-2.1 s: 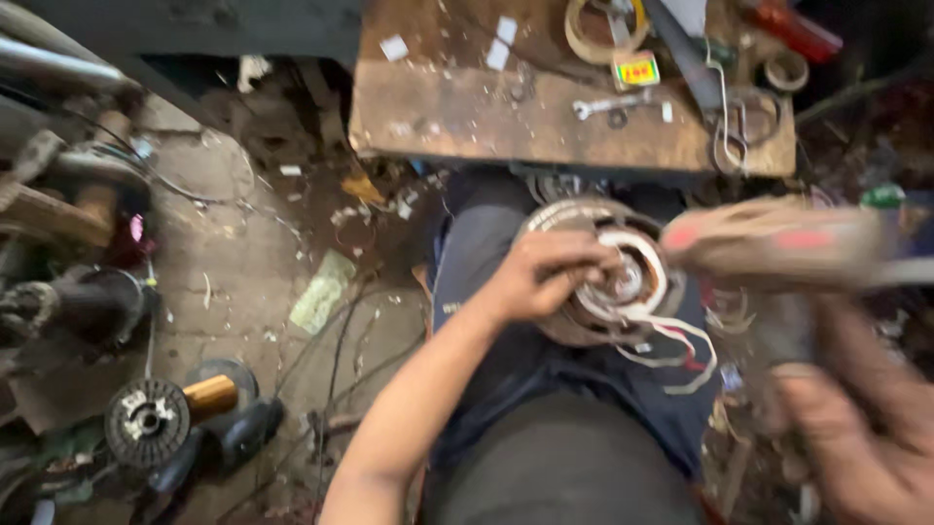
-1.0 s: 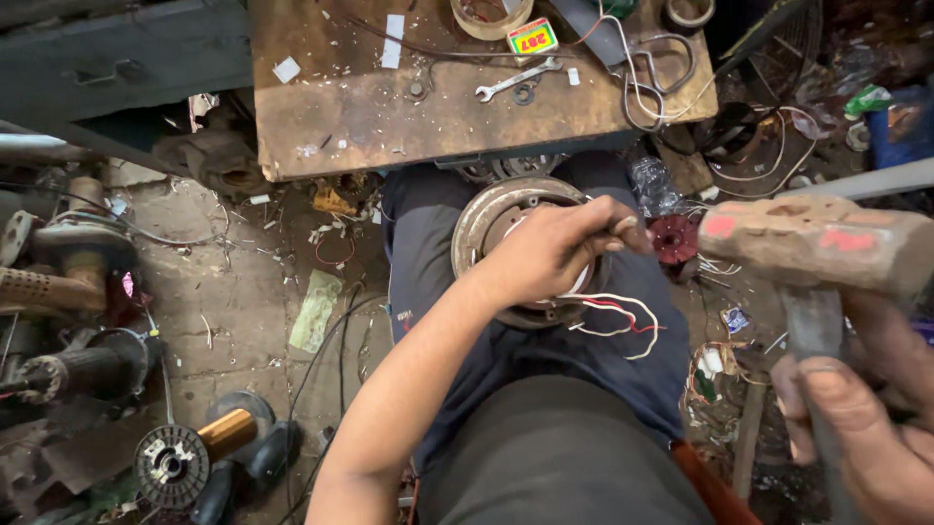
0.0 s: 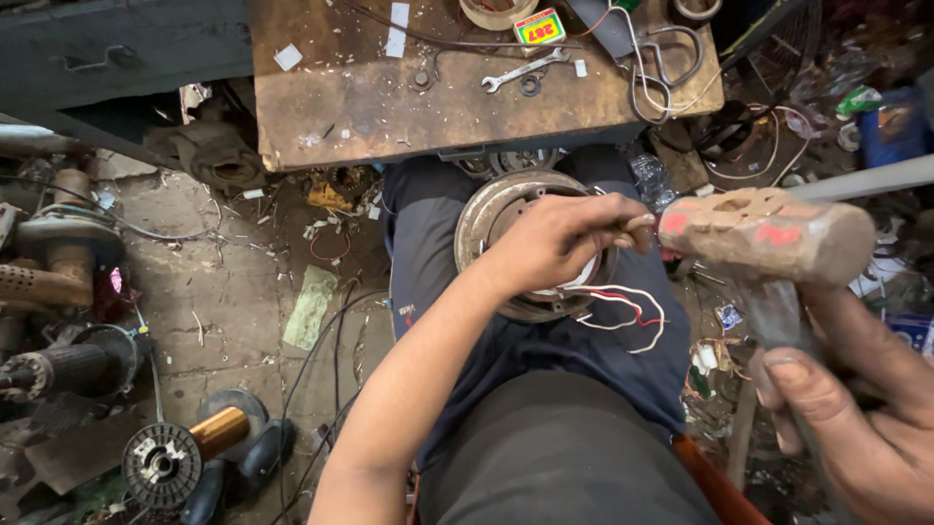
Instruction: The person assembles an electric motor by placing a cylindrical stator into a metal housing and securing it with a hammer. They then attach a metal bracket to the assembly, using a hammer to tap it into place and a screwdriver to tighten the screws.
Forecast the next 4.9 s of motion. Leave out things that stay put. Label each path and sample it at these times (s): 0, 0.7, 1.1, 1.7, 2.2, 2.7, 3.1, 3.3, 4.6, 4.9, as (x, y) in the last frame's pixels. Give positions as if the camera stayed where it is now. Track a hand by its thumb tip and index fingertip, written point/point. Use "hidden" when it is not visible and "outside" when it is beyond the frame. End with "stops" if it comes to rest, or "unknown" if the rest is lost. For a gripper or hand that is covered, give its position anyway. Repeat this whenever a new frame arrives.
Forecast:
hammer with red-marked head: (766, 239) (841, 204) (791, 220) (882, 214) (840, 225) (803, 243) (672, 219) (590, 209) (773, 287) (767, 289)
thin metal punch rod: (636, 225) (664, 224) (661, 227) (491, 191) (483, 238) (498, 240) (509, 236) (522, 237) (536, 307) (550, 305)
left hand: (620, 240)/(648, 220) (618, 244)/(658, 219) (625, 242)/(656, 220) (486, 199)/(493, 181) (492, 242)/(501, 219) (501, 247)/(511, 234) (511, 251)/(520, 233) (516, 257)/(523, 233) (540, 310)/(554, 297) (556, 314)/(571, 302)
right hand: (783, 362)/(804, 269) (781, 339)/(792, 305) (864, 358)/(851, 361) (903, 356)/(872, 378) (876, 360)/(846, 395) (818, 359)/(809, 313) (708, 339)/(705, 252) (659, 322)/(656, 237) (788, 394)/(793, 315) (782, 393)/(796, 313)

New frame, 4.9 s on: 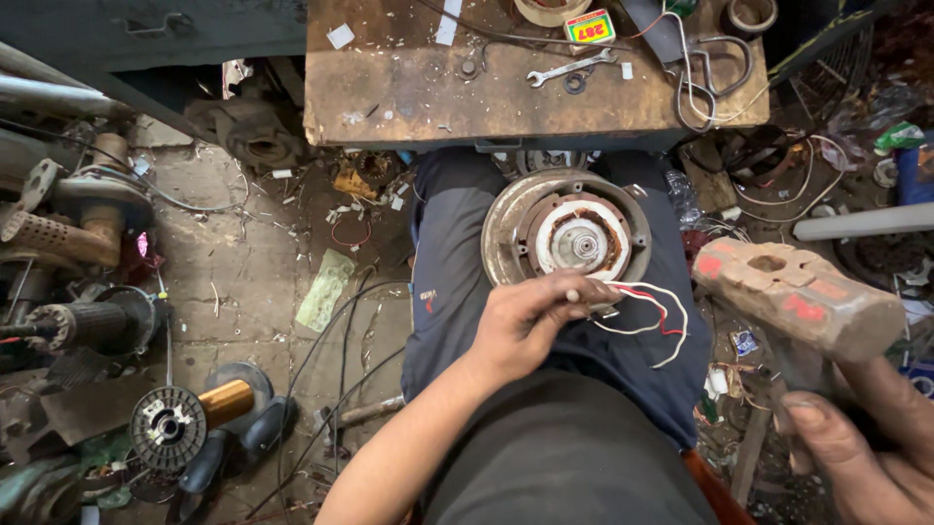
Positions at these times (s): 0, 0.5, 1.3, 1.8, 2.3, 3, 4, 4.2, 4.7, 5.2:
hammer with red-marked head: (795, 300) (762, 303) (704, 376) (672, 343) (591, 362) (580, 358) (599, 348) stops
thin metal punch rod: (574, 296) (604, 307) (606, 303) (601, 290) (433, 168) (412, 70) stops
electric motor assembly with stator and wires: (575, 244) (575, 244) (575, 244) (575, 244) (575, 244) (575, 244) (531, 259) (527, 251) (559, 259) (558, 248)
left hand: (579, 306)/(596, 294) (582, 316)/(621, 296) (590, 310)/(618, 292) (580, 294)/(596, 276) (439, 167)/(429, 154) (448, 112)/(436, 88) (468, 243)/(489, 205) (456, 234)/(484, 199) (518, 236)/(526, 206) (516, 219)/(522, 199)
right hand: (802, 404)/(822, 326) (785, 417)/(792, 351) (739, 467)/(736, 408) (730, 453)/(739, 411) (643, 407)/(624, 367) (644, 401)/(608, 363) (560, 241)/(546, 214) (559, 244)/(546, 217) (557, 270)/(537, 245) (552, 272)/(532, 247)

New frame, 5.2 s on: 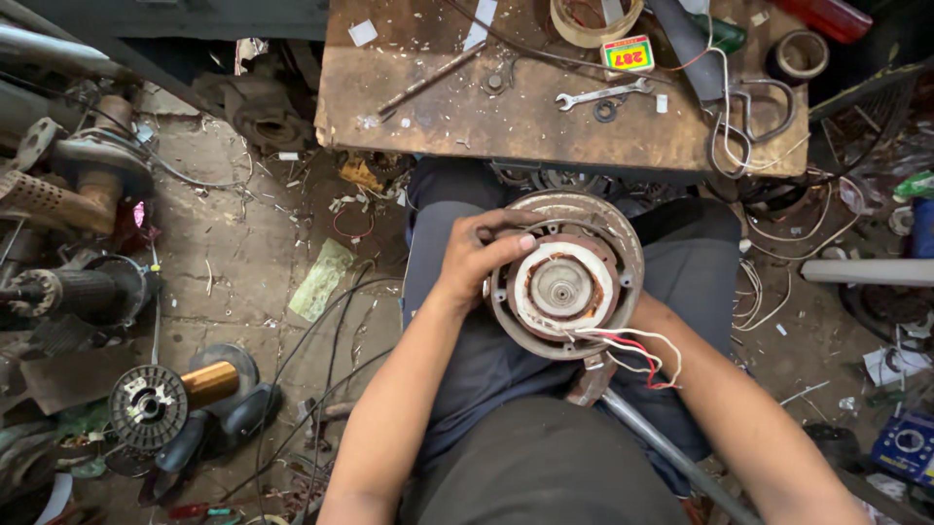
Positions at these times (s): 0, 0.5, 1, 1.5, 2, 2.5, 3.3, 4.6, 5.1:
left hand: (524, 245)/(533, 222) (526, 248)/(536, 224) (522, 257)/(534, 224) (520, 257)/(534, 223) (520, 259)/(534, 224) (511, 260)/(522, 222) (500, 255)/(515, 225) (510, 250)/(523, 220) (532, 245)/(538, 220)
right hand: (554, 295)/(537, 267) (553, 298)/(537, 270) (548, 299)/(532, 273) (547, 300)/(531, 275) (547, 299)/(531, 276) (550, 293)/(538, 271) (544, 296)/(533, 275) (544, 295)/(535, 279) (656, 253)/(667, 234)

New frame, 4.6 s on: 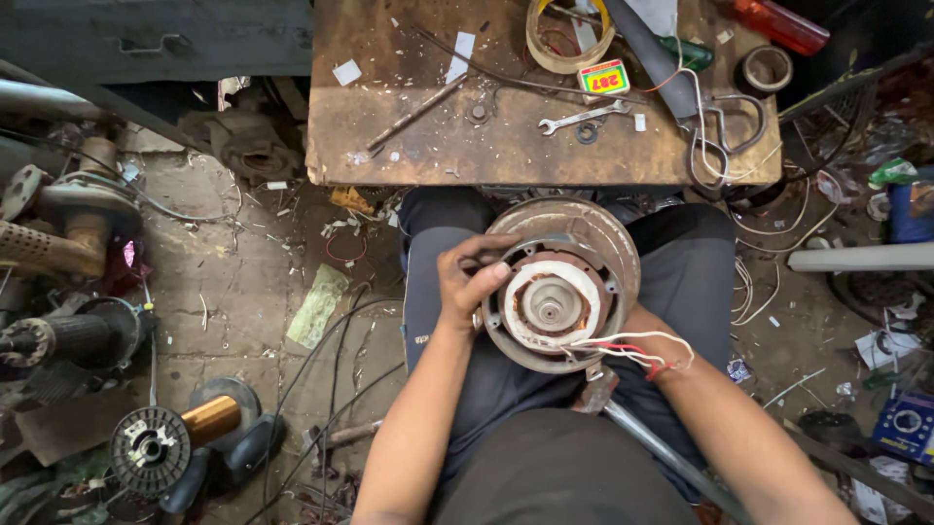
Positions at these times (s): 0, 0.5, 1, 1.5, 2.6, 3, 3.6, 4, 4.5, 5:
electric motor assembly with stator and wires: (558, 293) (563, 287) (566, 279) (547, 278) hidden hidden hidden (583, 268) (581, 281) (556, 285)
round four-spoke metal bracket: hidden hidden hidden hidden hidden hidden (791, 321) (883, 306) outside outside
cylindrical metal housing with power cord: hidden hidden hidden hidden hidden hidden (779, 309) (838, 288) (860, 36) outside
left hand: (499, 272)/(509, 239) (521, 265)/(524, 238) (539, 245)/(541, 230) (526, 238)/(528, 223) unknown
right hand: (537, 309)/(526, 293) (642, 258)/(651, 238) (653, 330)/(636, 305) (687, 308)/(660, 293) (740, 233)/(750, 241) (758, 240)/(757, 251) (795, 341)/(793, 349) (891, 337)/(878, 332) outside outside

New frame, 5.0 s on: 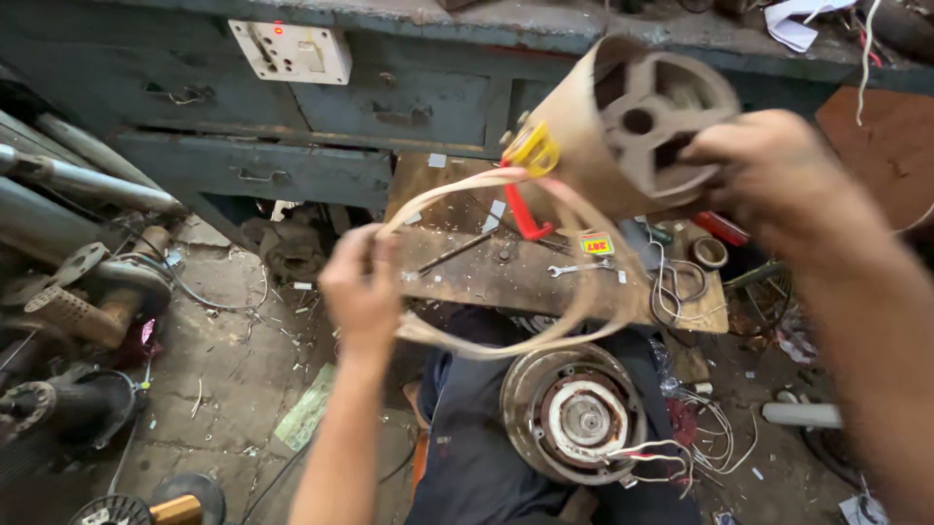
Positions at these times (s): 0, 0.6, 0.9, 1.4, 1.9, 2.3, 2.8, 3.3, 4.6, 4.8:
round four-spoke metal bracket: (657, 122) (531, 154) (550, 160) (673, 248) (700, 380) (698, 395) (689, 407) (722, 412) (632, 448) (614, 446)
cylindrical metal housing with power cord: (613, 128) (509, 156) (532, 159) (491, 137) (518, 153) (528, 219) (573, 234) (581, 241) stops
left hand: (397, 234)/(396, 235) (520, 216)/(462, 135) (537, 225)/(506, 119) (466, 196)/(445, 128) (472, 218)/(469, 144) (452, 242)/(466, 214) (494, 265)/(516, 227) (516, 295)/(542, 215) outside/(673, 523) outside/(643, 506)
right hand: (691, 147)/(675, 148) (558, 166)/(545, 173) (575, 174)/(557, 170) (718, 268)/(702, 238) (753, 419)/(745, 389) (747, 431)/(736, 399) (744, 441)/(723, 415) (796, 426)/(775, 402) (735, 466)/(686, 399) (701, 469)/(674, 410)

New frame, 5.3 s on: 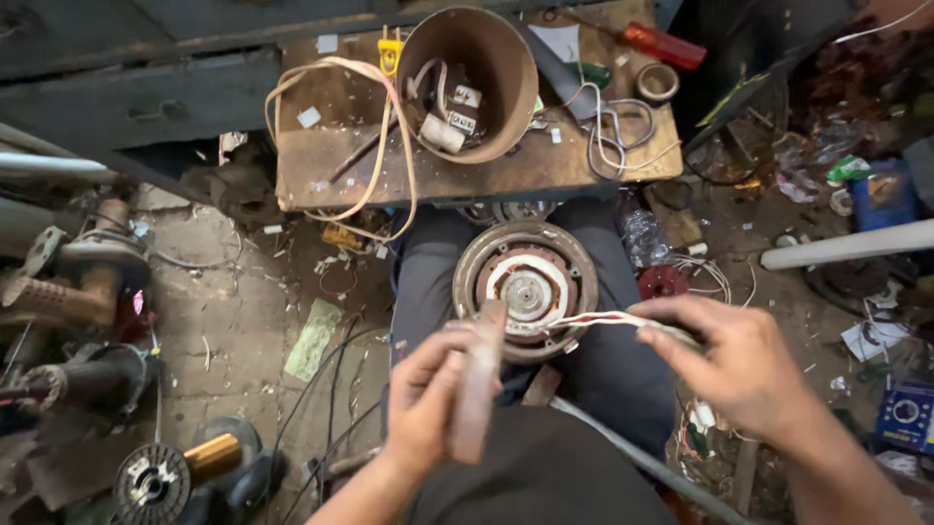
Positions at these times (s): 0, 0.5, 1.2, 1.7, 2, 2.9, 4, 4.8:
round four-spoke metal bracket: (479, 382) (519, 334) (525, 300) (529, 298) (532, 303) (539, 316) (528, 308) (528, 312)
left hand: (464, 356)/(483, 343) (567, 352)/(562, 319) (573, 318)/(563, 295) (575, 326)/(576, 295) (571, 330)/(576, 299) (522, 314)/(492, 288) (478, 351)/(509, 235) (467, 360)/(520, 235)
right hand: (643, 337)/(635, 315) (609, 364)/(599, 277) (592, 297)/(587, 272) (602, 307)/(598, 284) (600, 300)/(593, 284) (592, 280)/(572, 278) (586, 341)/(596, 325) (546, 381)/(606, 278)

